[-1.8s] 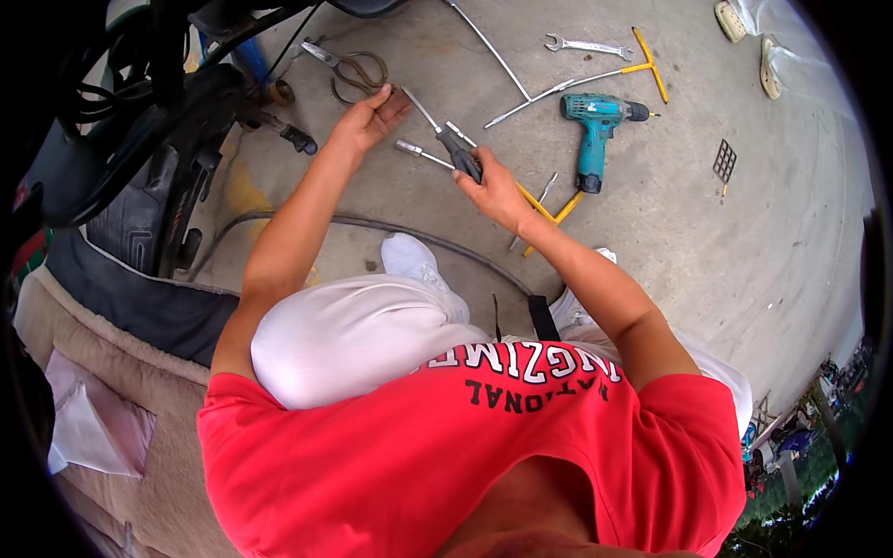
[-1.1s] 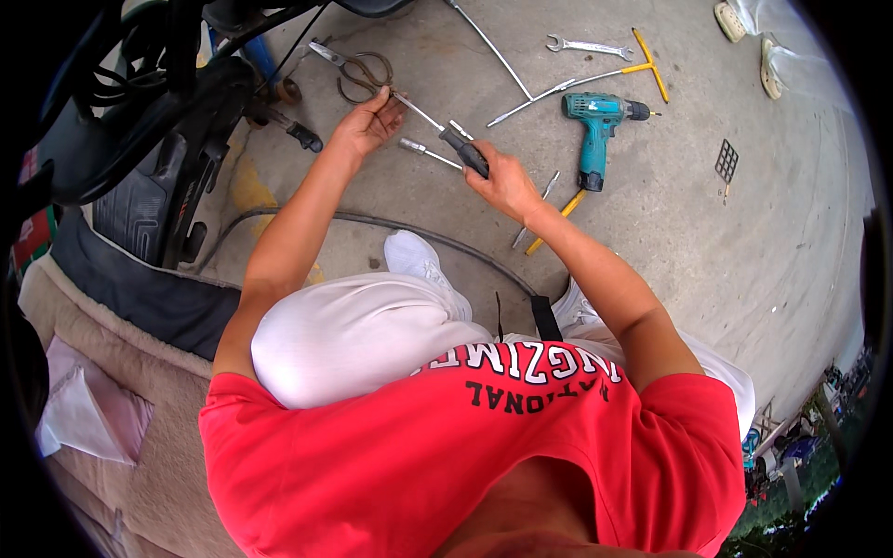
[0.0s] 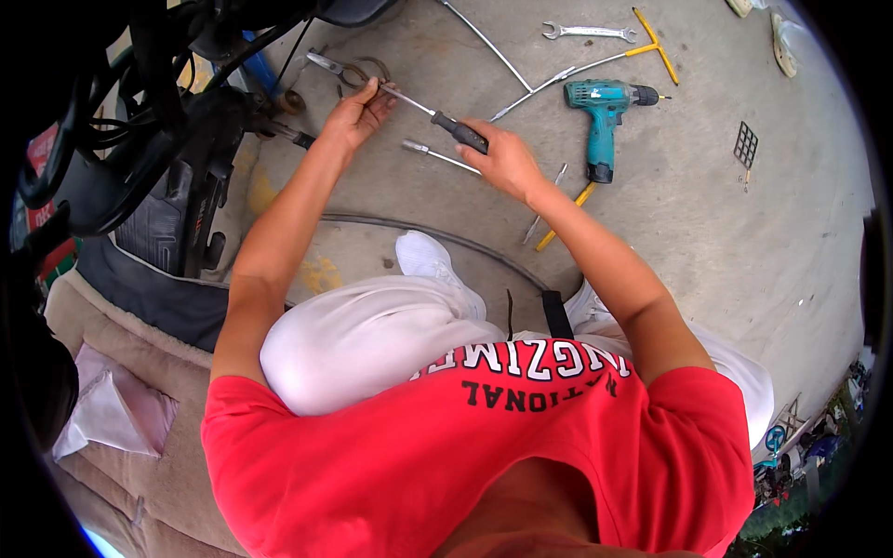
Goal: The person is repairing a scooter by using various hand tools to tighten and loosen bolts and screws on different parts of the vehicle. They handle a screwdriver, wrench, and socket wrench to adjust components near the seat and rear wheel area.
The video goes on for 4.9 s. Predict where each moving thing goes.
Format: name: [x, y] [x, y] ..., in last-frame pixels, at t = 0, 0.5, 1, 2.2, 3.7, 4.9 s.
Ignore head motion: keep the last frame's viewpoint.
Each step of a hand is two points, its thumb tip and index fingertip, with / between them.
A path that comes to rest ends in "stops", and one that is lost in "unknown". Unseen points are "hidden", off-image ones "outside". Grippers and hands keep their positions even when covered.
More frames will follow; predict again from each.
black-handled screwdriver: [440, 119] [451, 83] [435, 59] [437, 58] [443, 57] [446, 55]
small screw: [381, 85] [393, 30] [379, 12] hidden hidden hidden
left hand: [373, 78]/[380, 82] [389, 24]/[396, 29] [372, 13]/[380, 10] [349, 5]/[376, 0] [345, 6]/[367, 0] [451, 53]/[458, 43]
right hand: [464, 147]/[465, 125] [463, 109]/[458, 110] [445, 84]/[447, 79] [450, 84]/[454, 78] [474, 86]/[465, 88] [486, 78]/[463, 93]

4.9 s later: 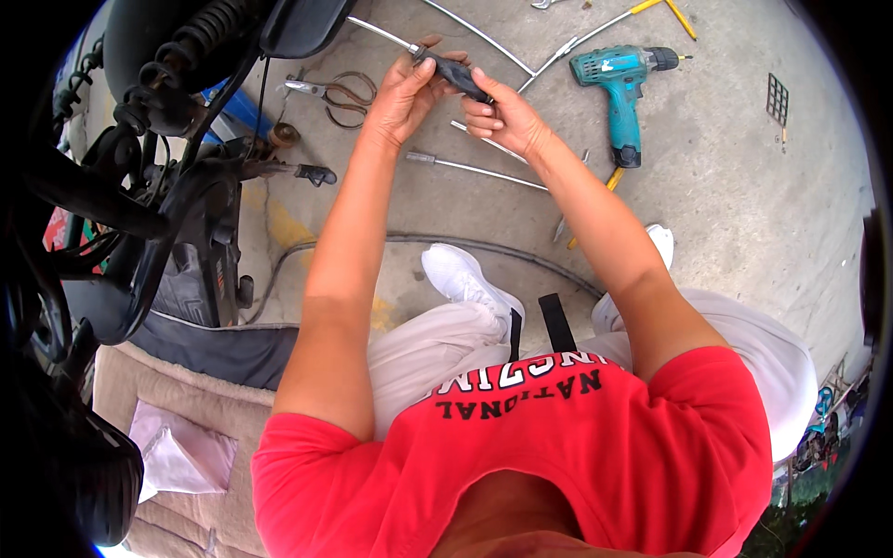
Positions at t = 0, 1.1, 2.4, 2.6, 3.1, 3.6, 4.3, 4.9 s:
left hand: [427, 55]/[435, 38] [423, 41]/[436, 48] [432, 34]/[441, 46] [430, 32]/[440, 43] [436, 33]/[446, 47] [425, 31]/[440, 43] [429, 35]/[434, 40] [424, 40]/[434, 40]
right hand: [477, 71]/[456, 92] [457, 66]/[443, 107] [475, 57]/[449, 89] [466, 70]/[460, 77] [465, 70]/[451, 84] [475, 61]/[453, 87] [462, 79]/[460, 87] [476, 67]/[451, 93]

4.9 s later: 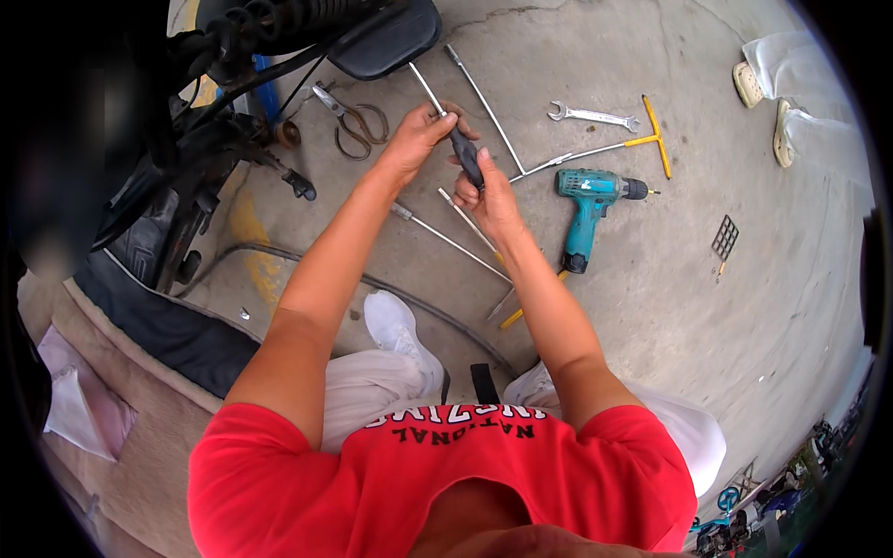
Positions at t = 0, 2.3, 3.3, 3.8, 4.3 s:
black-handled screwdriver: [452, 128] [444, 122] [450, 120] [446, 124] [493, 288]
left hand: [458, 112]/[463, 114] [453, 106]/[457, 112] [458, 109]/[459, 115] [456, 112]/[458, 128] [506, 288]/[490, 284]
right hand: [485, 151]/[455, 164] [476, 143]/[456, 161] [471, 140]/[463, 162] [460, 145]/[461, 176] [586, 114]/[601, 114]

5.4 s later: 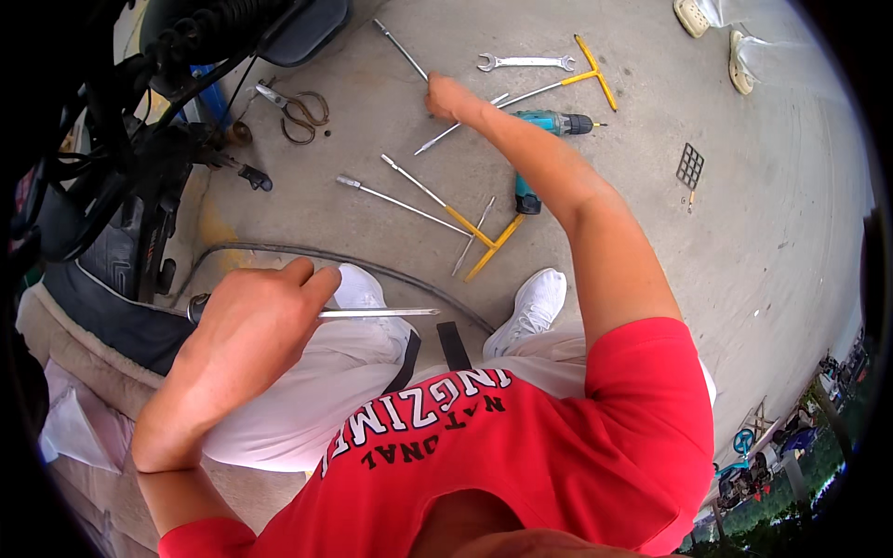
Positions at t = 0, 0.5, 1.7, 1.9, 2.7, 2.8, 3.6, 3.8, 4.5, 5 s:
black-handled screwdriver: [300, 312] [318, 274] [436, 418] [451, 411] [368, 439] [383, 447] [421, 539] outside [246, 543] outside
silver T-handle socket wrench: [423, 74] [391, 80] [516, 287] [514, 348] [597, 183] [569, 89] [610, 234] [669, 370] hidden hidden
left hand: [319, 316]/[325, 282] [316, 283]/[314, 268] [454, 426]/[449, 412] [471, 417]/[470, 402] [407, 432]/[412, 424] [420, 437]/[425, 428] [487, 533]/[484, 502] outside [283, 532]/[274, 522] outside
right hand: [431, 94]/[437, 88] [422, 92]/[401, 86] [504, 296]/[502, 289] [531, 312]/[527, 304] [598, 194]/[592, 196] [574, 122]/[569, 124] [612, 291]/[609, 276] [652, 417]/[644, 409] unknown

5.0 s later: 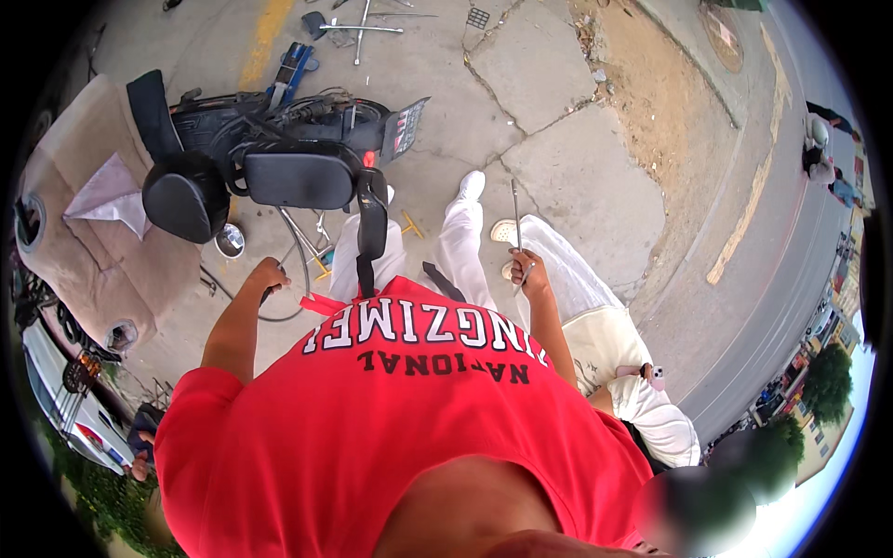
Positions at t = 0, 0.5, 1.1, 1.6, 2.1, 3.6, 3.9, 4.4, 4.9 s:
black-handled screwdriver: [275, 279] [371, 267] [502, 254] [428, 38] [433, 45] [377, 28] outside outside [335, 3]
silver T-handle socket wrench: [518, 226] [591, 120] outside outside [343, 57] [333, 68] [331, 70] [333, 83] [334, 71]
left hand: [288, 278]/[281, 277] [423, 323]/[421, 328] [503, 241]/[503, 243] [423, 25]/[422, 30] [418, 47]/[429, 39] [369, 41]/[374, 40] [342, 49]/[333, 55] [336, 66]/[335, 74] [347, 42]/[346, 49]
right hand: [514, 251]/[509, 253] [596, 140]/[599, 149] outside outside [361, 39]/[359, 37] [386, 23]/[389, 20] outside [336, 3]/[339, 2] [340, 8]/[344, 8]

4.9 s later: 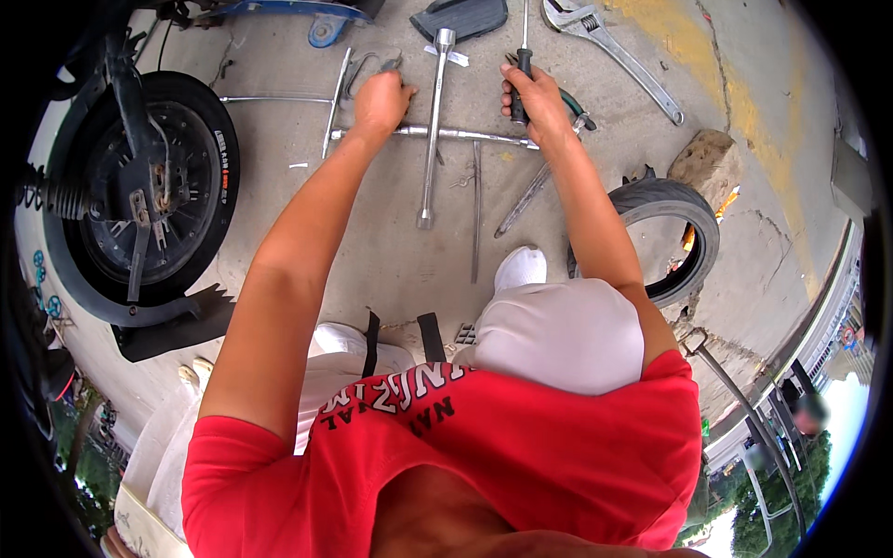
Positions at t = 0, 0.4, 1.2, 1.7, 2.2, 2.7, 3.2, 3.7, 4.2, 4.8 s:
black-handled screwdriver: [525, 56] [472, 79] [411, 113] [368, 93] [372, 93] [362, 91] [250, 17] [156, 25] [142, 39] [106, 64]
small screw: hidden [387, 59] [333, 77] [278, 58] [280, 59] [264, 47] [133, 75] hidden hidden hidden
left hand: [412, 89]/[394, 88] [379, 61]/[382, 63] [335, 71]/[344, 73] [266, 57]/[278, 54] [268, 59]/[277, 57] [252, 51]/[266, 48] [120, 89]/[147, 64] [71, 196]/[46, 185] [72, 188]/[50, 180] [72, 187]/[49, 180]
right hand: [506, 67]/[506, 76] [474, 117]/[478, 89] [435, 148]/[430, 115] [399, 131]/[394, 90] [403, 130]/[394, 88] [408, 94]/[397, 94] outside outside outside [136, 53]/[114, 48]

